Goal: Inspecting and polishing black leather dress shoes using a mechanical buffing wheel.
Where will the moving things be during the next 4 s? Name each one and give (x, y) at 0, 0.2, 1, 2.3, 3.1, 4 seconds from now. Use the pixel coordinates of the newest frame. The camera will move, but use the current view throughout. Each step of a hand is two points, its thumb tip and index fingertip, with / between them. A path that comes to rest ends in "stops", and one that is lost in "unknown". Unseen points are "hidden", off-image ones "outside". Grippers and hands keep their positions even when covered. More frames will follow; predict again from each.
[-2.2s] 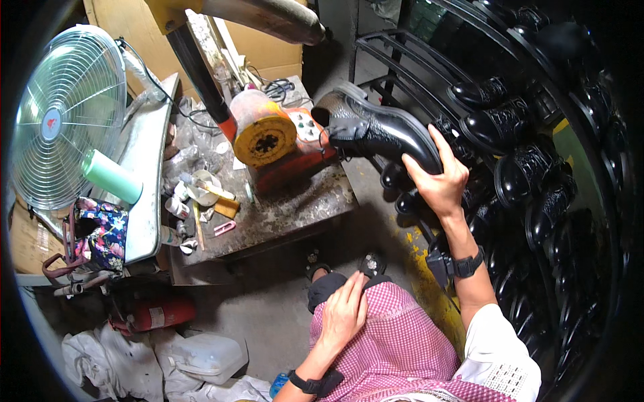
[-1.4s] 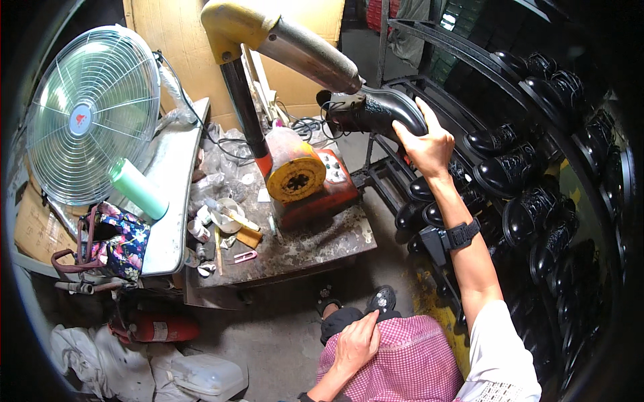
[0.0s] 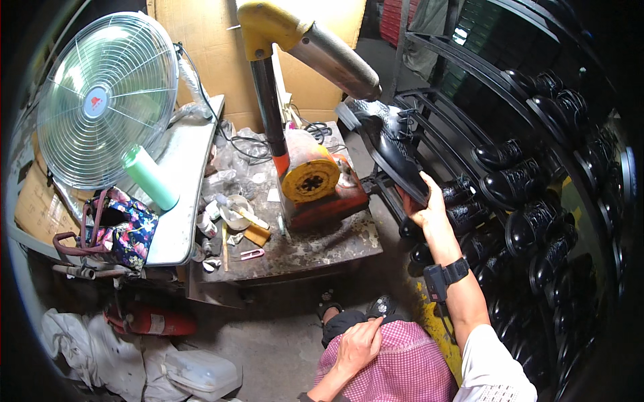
black leather dress shoe: (387, 146) (387, 138) (380, 124) (445, 314) (446, 276) (446, 276)
black leather dress shoe: hidden hidden hidden hidden (445, 297) (456, 327)
left hand: (379, 330)/(382, 318) (378, 329)/(382, 319) (378, 329)/(379, 320) (392, 296)/(388, 283) (418, 333)/(420, 317) (418, 330)/(419, 316)
right hand: (422, 171)/(408, 175) (417, 160)/(401, 163) (406, 141)/(389, 146) (468, 339)/(460, 324) (431, 287)/(420, 296) (466, 356)/(458, 356)

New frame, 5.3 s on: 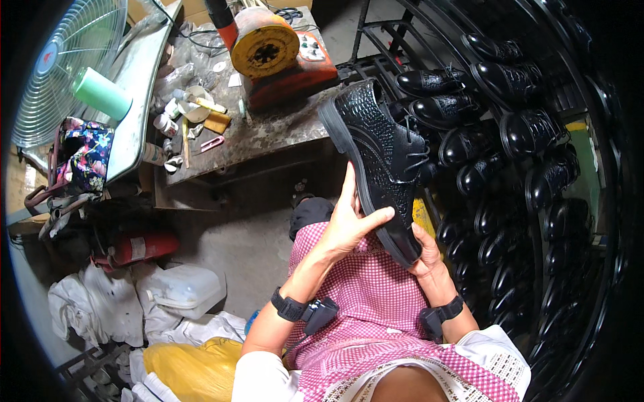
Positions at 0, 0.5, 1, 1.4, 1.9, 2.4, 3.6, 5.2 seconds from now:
black leather dress shoe: (377, 166) (372, 160) (371, 127) (367, 90) (368, 57) (354, 19) (363, 27) (413, 201)
left hand: (391, 209)/(355, 157) (370, 185)/(353, 156) (323, 190)/(326, 177) (342, 211)/(344, 199) (343, 213)/(345, 202) (344, 212)/(344, 202) (344, 211)/(342, 202) (349, 161)/(359, 177)
right hand: (414, 224)/(390, 216) (407, 223)/(387, 206) (409, 175)/(391, 175) (393, 148)/(406, 119) (395, 99)/(416, 79) (388, 52)/(394, 37) (409, 68)/(396, 70) (456, 224)/(438, 220)

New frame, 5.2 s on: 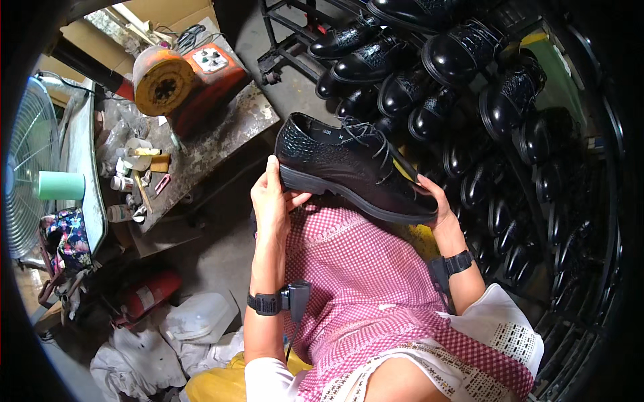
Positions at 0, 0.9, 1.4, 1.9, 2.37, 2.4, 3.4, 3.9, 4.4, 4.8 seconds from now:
black leather dress shoe: (352, 171) (262, 35) (238, 4) outside (281, 44) (286, 49) (299, 107) (267, 9) outside outside
left hand: (271, 156)/(292, 166) (295, 205)/(289, 190) (293, 206)/(286, 191) (292, 206)/(285, 192) (288, 205)/(284, 192) (287, 205)/(284, 191) (216, 164)/(243, 144) (275, 202)/(258, 182) (279, 203)/(262, 183) (277, 202)/(264, 183)
right hand: (420, 176)/(400, 177) (285, 46)/(268, 59) (245, 5)/(223, 20) outside/(219, 15) (325, 66)/(301, 76) (332, 74)/(311, 83) (351, 79)/(362, 53) outside outside outside

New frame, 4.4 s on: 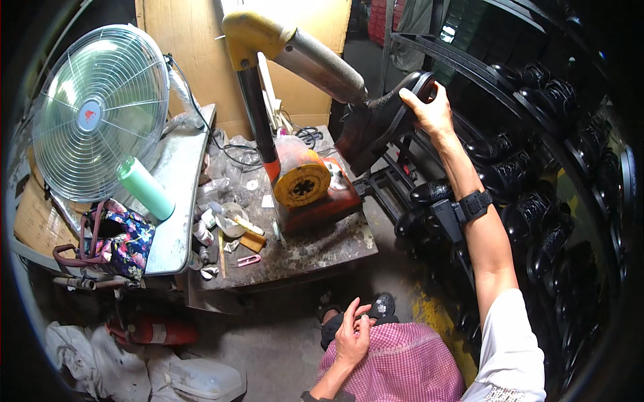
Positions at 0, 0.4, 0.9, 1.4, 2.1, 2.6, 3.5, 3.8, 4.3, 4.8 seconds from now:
black leather dress shoe: (382, 121) (384, 128) (376, 119) (401, 163) (406, 321) (445, 328) (454, 296) stops
black leather dress shoe: hidden hidden hidden hidden hidden (467, 318) (467, 318) (467, 317) (477, 335) (449, 307)
left hand: (365, 318)/(355, 299) (364, 317)/(357, 299) (364, 316)/(360, 299) (359, 316)/(356, 300) (337, 300)/(346, 289) (420, 331)/(417, 308) (423, 330)/(425, 318) (423, 329)/(426, 317) (423, 326)/(425, 315) (384, 304)/(374, 290)
right hand: (399, 94)/(428, 80) (412, 101)/(435, 97) (397, 88)/(425, 80) (442, 141)/(456, 129) (499, 306)/(463, 292) (461, 349)/(455, 344) (457, 316)/(447, 328) (468, 322)/(459, 327) (477, 366)/(472, 364) (473, 342)/(457, 335)

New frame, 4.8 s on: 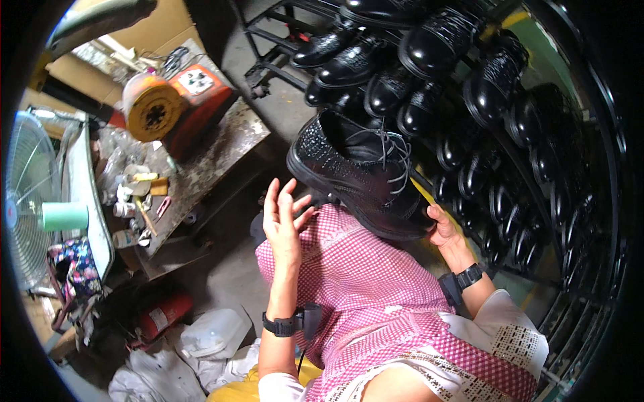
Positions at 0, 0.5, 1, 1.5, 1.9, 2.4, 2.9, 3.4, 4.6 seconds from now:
black leather dress shoe: (360, 176) (295, 215) (263, 169) (235, 81) (228, 32) (212, 23) (201, 25) (178, 11) (211, 5)
left hand: (282, 194)/(275, 180) (240, 197)/(245, 177) (240, 210)/(234, 191) (281, 213)/(263, 195) (282, 214)/(266, 197) stops
right hand: (430, 209)/(411, 202) (406, 210)/(384, 186) (359, 175)/(362, 134) (310, 87)/(315, 65) (287, 29)/(289, 23) (261, 16)/(266, 8) (242, 28)/outside (206, 10)/outside outside/(234, 16)

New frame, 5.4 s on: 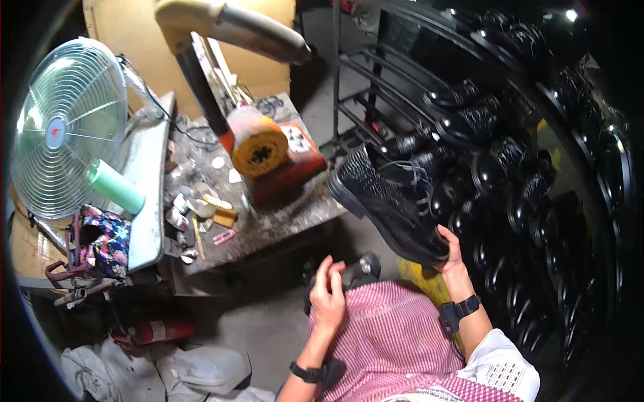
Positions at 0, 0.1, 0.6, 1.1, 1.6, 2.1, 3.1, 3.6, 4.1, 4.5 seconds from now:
black leather dress shoe: (390, 206) (401, 250) (441, 305) (447, 272) (447, 272) (447, 272) hidden hidden hidden hidden
black leather dress shoe: hidden hidden (469, 284) (469, 284) (461, 287) (470, 313) (404, 274) (368, 181) (334, 109) (336, 102)
left hand: (337, 272)/(330, 255) (339, 256)/(340, 239) (404, 280)/(395, 254) (411, 282)/(407, 259) (415, 279)/(415, 258) (415, 276)/(413, 256) (324, 258)/(332, 243) (358, 283)/(349, 264) stops
right hand: (440, 226)/(424, 225) (454, 271)/(439, 249) (458, 328)/(453, 317) (452, 279)/(442, 281) (465, 287)/(459, 292) (471, 336)/(465, 338) (448, 282)/(433, 263) (411, 206)/(417, 185) (377, 132)/(379, 122) (374, 119)/(373, 113)

